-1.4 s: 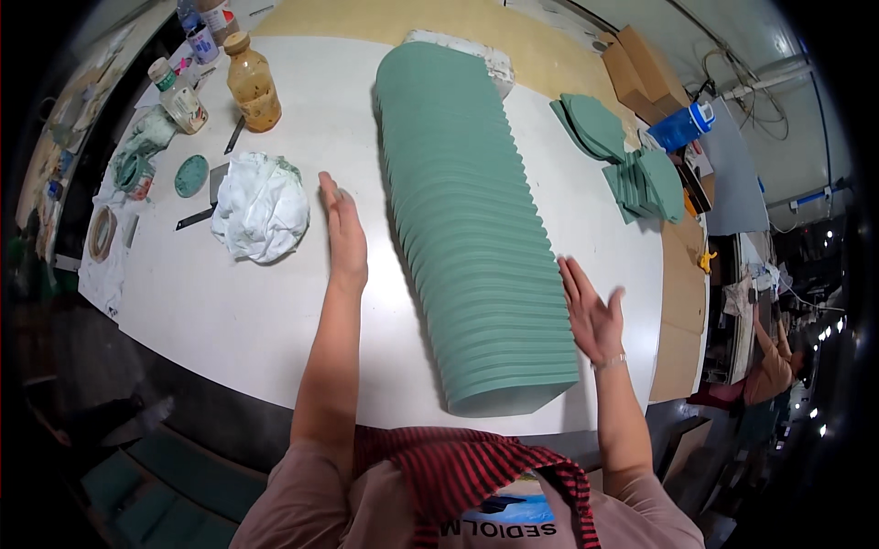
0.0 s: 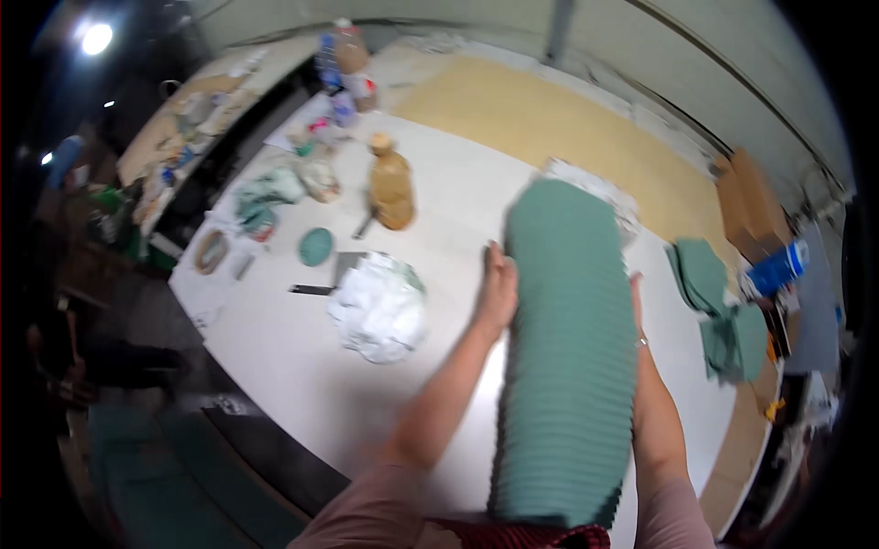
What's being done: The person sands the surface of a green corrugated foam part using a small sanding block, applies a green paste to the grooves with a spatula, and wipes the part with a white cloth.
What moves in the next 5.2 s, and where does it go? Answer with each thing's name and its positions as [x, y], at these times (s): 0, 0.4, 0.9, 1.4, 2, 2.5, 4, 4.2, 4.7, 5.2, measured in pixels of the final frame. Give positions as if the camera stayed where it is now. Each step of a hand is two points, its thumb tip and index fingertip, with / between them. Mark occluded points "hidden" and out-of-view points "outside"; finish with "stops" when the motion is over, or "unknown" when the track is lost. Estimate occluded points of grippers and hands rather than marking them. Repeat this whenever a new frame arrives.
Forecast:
green corrugated foam stack: [569, 336] [578, 332] [580, 356] [580, 356] [577, 362] [581, 361] [575, 336] stops
white cloth: [378, 306] [378, 306] [389, 311] [430, 386] [425, 392] stops
small gray-green sanding block: [243, 264] [243, 264] [243, 264] [243, 264] [243, 264] [243, 264] [277, 279] [309, 359] [327, 332] [283, 265]
left hand: [518, 262]/[496, 244] [502, 321]/[485, 276] [409, 340]/[416, 314] [427, 385]/[431, 361] [299, 275]/[304, 269] [295, 271]/[301, 268] [265, 278]/[278, 275] [304, 355]/[323, 355] [254, 260]/[257, 256] [251, 222]/[251, 218]
right hand: [637, 269]/[593, 267] [667, 306]/[635, 294] [563, 533]/[619, 489] [559, 517]/[605, 493] [569, 508]/[603, 497] [564, 511]/[605, 495] [485, 459]/[495, 438] [323, 378]/[333, 349] [335, 335]/[340, 322] [289, 275]/[293, 261]

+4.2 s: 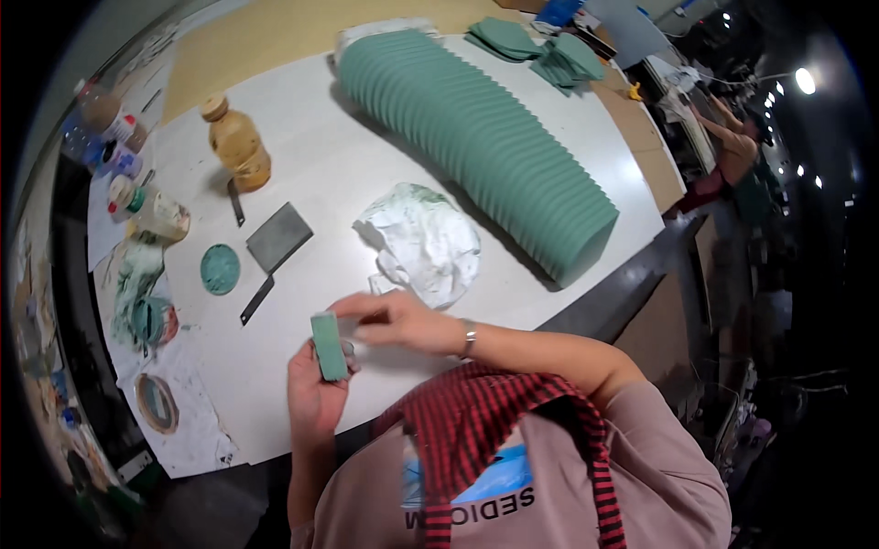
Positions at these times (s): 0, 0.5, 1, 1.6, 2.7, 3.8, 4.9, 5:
small gray-green sanding block: [328, 346] [314, 305] [207, 322] [171, 321] [148, 320] [151, 332] stops
thin paste-covered spatula: [148, 324] [146, 329] [144, 333] [134, 332] [135, 338] [140, 348] stops
left hand: [321, 350]/[330, 332] [185, 362]/[182, 357] [145, 344]/[142, 342] [141, 329]/[139, 329] [156, 347]/[158, 347] [168, 344]/[171, 345] stops
right hand: [358, 339]/[332, 314] [326, 296]/[310, 290] [228, 316]/[216, 307] [187, 307]/[190, 302] [160, 297]/[162, 307] [163, 305]/[167, 318] [167, 310]/[171, 304] [168, 317]/[170, 307]

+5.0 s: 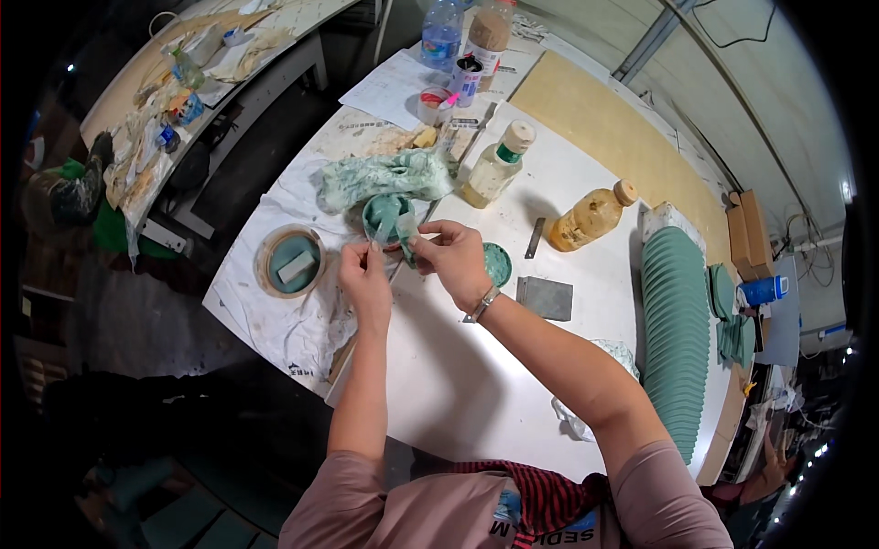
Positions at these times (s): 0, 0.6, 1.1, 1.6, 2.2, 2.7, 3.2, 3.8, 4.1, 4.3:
green corrugated foam stack: [676, 332] [676, 332] [676, 332] [664, 363] [651, 363] [651, 365] [656, 364] [657, 371] [657, 363] [655, 363]
small gray-green sanding block: [408, 236] [444, 247] [478, 311] [622, 402] [639, 402] [639, 410] [688, 396] [688, 393] [671, 394] [639, 401]
thin paste-covered spatula: [385, 229] [385, 222] [452, 260] [545, 315] hidden hidden hidden hidden hidden hidden
left hand: [375, 244]/[376, 248] [370, 241]/[365, 240] [473, 318]/[482, 295] [622, 411]/[626, 384] [634, 411]/[639, 393] [632, 417]/[640, 405] [680, 397]/[690, 388] [680, 394]/[688, 387] [662, 398]/[672, 388] [633, 409]/[641, 398]
right hand: [412, 240]/[415, 234] [461, 257]/[443, 247] [493, 320]/[481, 322] [672, 465]/[680, 457] [665, 448]/[681, 432] stops

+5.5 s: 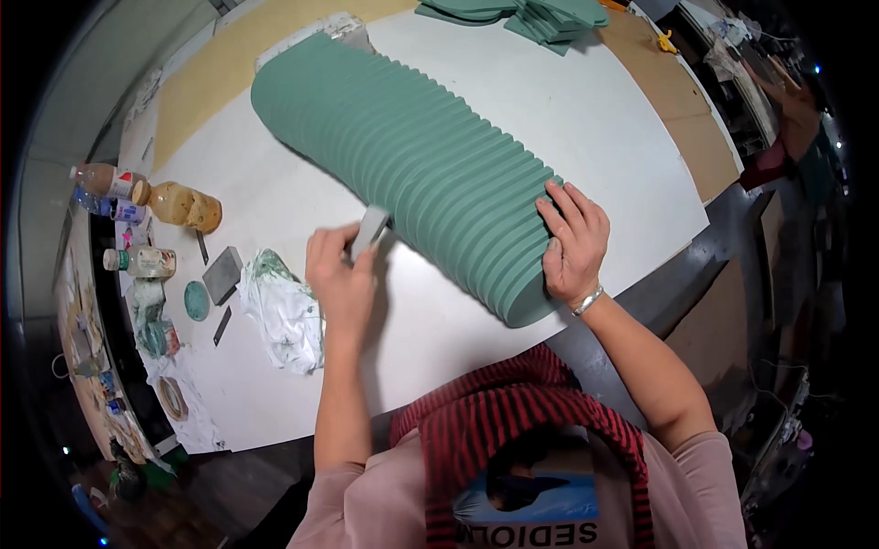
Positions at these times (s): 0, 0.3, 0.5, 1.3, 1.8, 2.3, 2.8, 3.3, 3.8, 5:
small gray-green sanding block: [369, 231] [388, 211] [376, 213] [412, 268] [416, 254] [422, 293] [441, 276] [372, 208] [350, 225] [343, 162]
left hand: [369, 247]/[361, 233] [381, 231]/[375, 212] [380, 231]/[368, 214] [416, 281]/[406, 268] [420, 268]/[408, 256] [425, 298]/[416, 286] [444, 290]/[433, 278] [381, 221]/[363, 213] [358, 225]/[346, 220] [345, 176]/[334, 160]

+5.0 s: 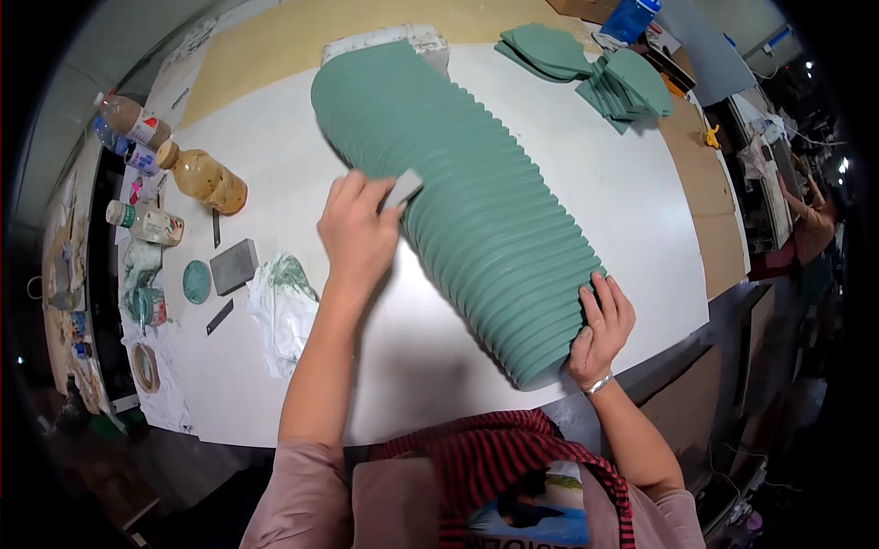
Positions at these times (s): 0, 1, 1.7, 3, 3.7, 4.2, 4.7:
small gray-green sanding block: [401, 191] [412, 230] [408, 240] [543, 174] [422, 196] [502, 197] [409, 213]
left hand: [399, 206]/[391, 186] [408, 247]/[404, 224] [404, 258]/[398, 237] [521, 182]/[529, 164] [413, 213]/[414, 184] [486, 209]/[490, 187] [397, 228]/[401, 202]

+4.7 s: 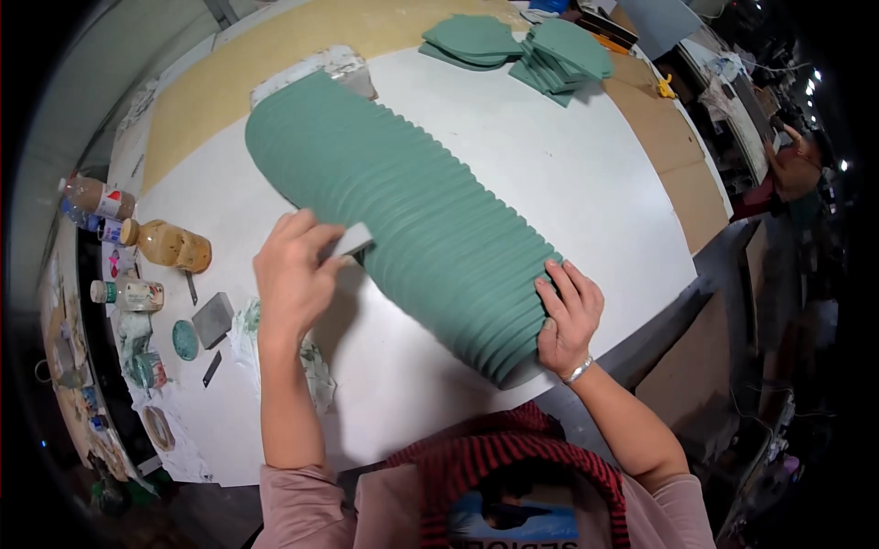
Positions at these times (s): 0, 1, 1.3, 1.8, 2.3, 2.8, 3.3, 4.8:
small gray-green sanding block: [349, 242] [297, 228] [299, 166] [293, 222] [290, 168] [294, 178] [280, 193] [331, 92]
left hand: [342, 259]/[339, 233] [302, 223]/[291, 222] [311, 175]/[295, 170] [287, 226]/[280, 203] [286, 194]/[282, 166] [290, 198]/[286, 171] [281, 210]/[271, 183] [322, 109]/[320, 87]

